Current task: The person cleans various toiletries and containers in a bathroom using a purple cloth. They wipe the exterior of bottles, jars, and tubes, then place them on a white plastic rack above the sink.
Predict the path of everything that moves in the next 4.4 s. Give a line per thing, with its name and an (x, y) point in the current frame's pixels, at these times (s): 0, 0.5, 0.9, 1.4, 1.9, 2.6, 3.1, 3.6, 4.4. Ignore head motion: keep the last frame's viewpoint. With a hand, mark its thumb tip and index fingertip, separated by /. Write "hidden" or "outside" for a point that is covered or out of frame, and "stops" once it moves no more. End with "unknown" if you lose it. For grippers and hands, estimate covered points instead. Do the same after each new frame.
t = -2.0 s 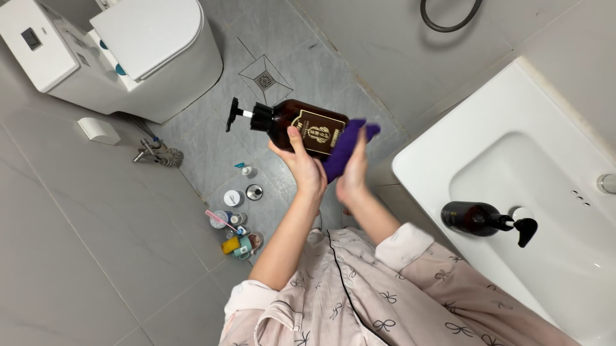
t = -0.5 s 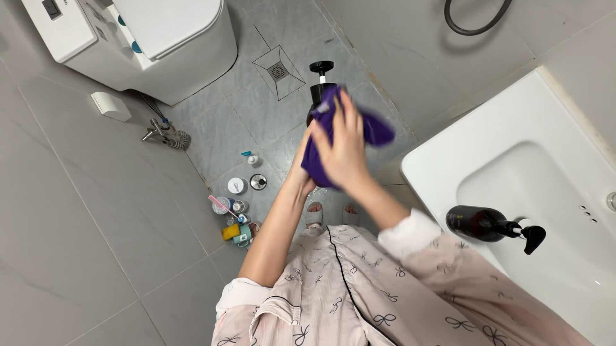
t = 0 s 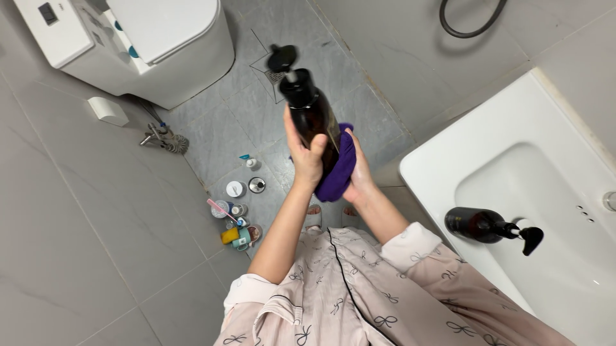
brown pump bottle with gold label: (313, 120) (333, 126) (335, 151) (335, 143) (341, 149) (334, 123) (364, 116) (389, 132) (559, 83)
purple cloth: (340, 168) (379, 96) (352, 102) (377, 102) (394, 69) (351, 162) (385, 159) (447, 112) (466, 181)
left hand: (323, 136)/(294, 97) (350, 145)/(314, 98) (339, 150)/(335, 122) (349, 168)/(325, 122) (357, 170)/(334, 128) (348, 128)/(313, 101) (374, 138)/(349, 98) (387, 157)/(367, 118) (520, 109)/(530, 70)
right hand: (350, 133)/(326, 133) (361, 114)/(359, 96) (350, 109)/(336, 94) (361, 101)/(359, 95) (363, 92)/(372, 73) (376, 127)/(344, 125) (406, 123)/(387, 125) (436, 99)/(441, 94) (493, 177)/(480, 170)

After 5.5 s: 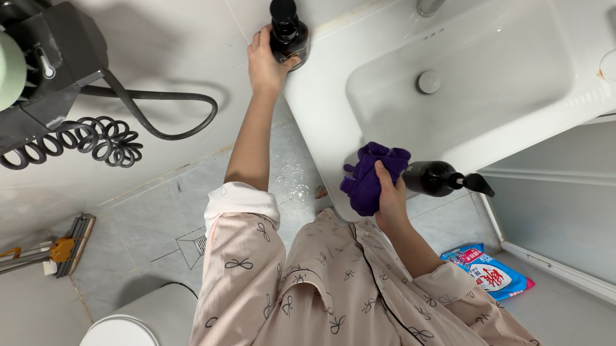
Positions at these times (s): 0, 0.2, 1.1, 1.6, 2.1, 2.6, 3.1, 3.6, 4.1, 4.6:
brown pump bottle with gold label: (289, 40) (287, 38) (246, 17) stops
dark round-shouldered pump bottle with black label: (435, 179) (435, 179) (395, 167) (245, 196) (169, 298) (145, 318) (120, 313) (120, 336) outside (133, 336)
purple cloth: (372, 177) (372, 177) (353, 228) (286, 170) (159, 282) (161, 269) (126, 310) (118, 322) (191, 286) (211, 283)
left hand: (299, 64)/(274, 27) (297, 61)/(273, 29) (394, 198)/(399, 146) (269, 208)/(227, 181) (166, 296)/(170, 279) (139, 319)/(143, 298) (126, 314)/(138, 292) (121, 338)/(128, 320) (140, 325)/outside (159, 312)/(114, 339)
right hand: (381, 163)/(375, 160) (380, 163)/(376, 158) (354, 214)/(343, 205) (291, 183)/(280, 164) (142, 300)/(149, 276) (151, 275)/(155, 266) (126, 325)/(120, 302) (118, 339)/(118, 318) (152, 256)/(153, 261) (185, 246)/(185, 251)

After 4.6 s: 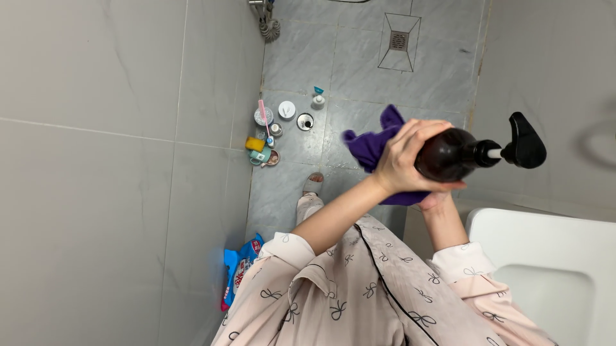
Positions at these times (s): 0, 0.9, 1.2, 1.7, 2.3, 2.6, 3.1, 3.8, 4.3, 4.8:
dark round-shouldered pump bottle with black label: (449, 155) (411, 154) (401, 147) (413, 131) (382, 121) (394, 170) (391, 169) (390, 176) (452, 178) (555, 246)
purple cloth: (375, 149) (449, 124) (435, 123) (452, 124) (432, 145) (419, 109) (484, 138) (454, 159) (429, 204) (464, 250)
left hand: (460, 181)/(441, 122) (415, 138)/(418, 129) (410, 132)/(402, 129) (426, 128)/(405, 114) (402, 140)/(376, 105) (404, 169)/(405, 137) (394, 183)/(397, 152) (392, 185)/(394, 157) (453, 192)/(445, 151) (520, 266)/(561, 217)
right hand: (444, 149)/(428, 138) (438, 122)/(432, 108) (423, 110)/(417, 109) (450, 124)/(440, 112) (457, 133)/(431, 124) (428, 113)/(425, 98) (559, 135)/(480, 112) (488, 147)/(447, 136) (456, 193)/(437, 173) (505, 246)/(481, 226)

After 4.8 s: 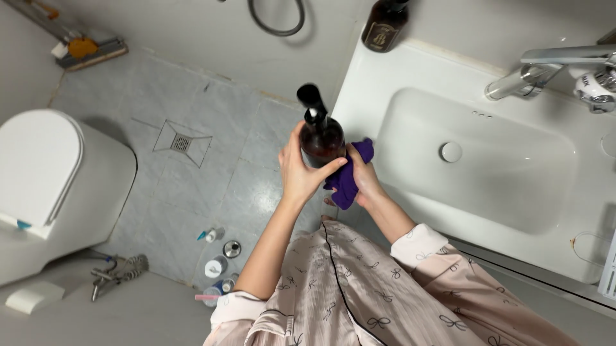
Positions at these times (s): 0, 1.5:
dark round-shouldered pump bottle with black label: (322, 140) (429, 60)
purple cloth: (349, 175) (440, 96)
left hand: (345, 162)/(306, 123) (402, 90)/(399, 90)
right hand: (350, 142)/(333, 152) (457, 72)/(437, 82)

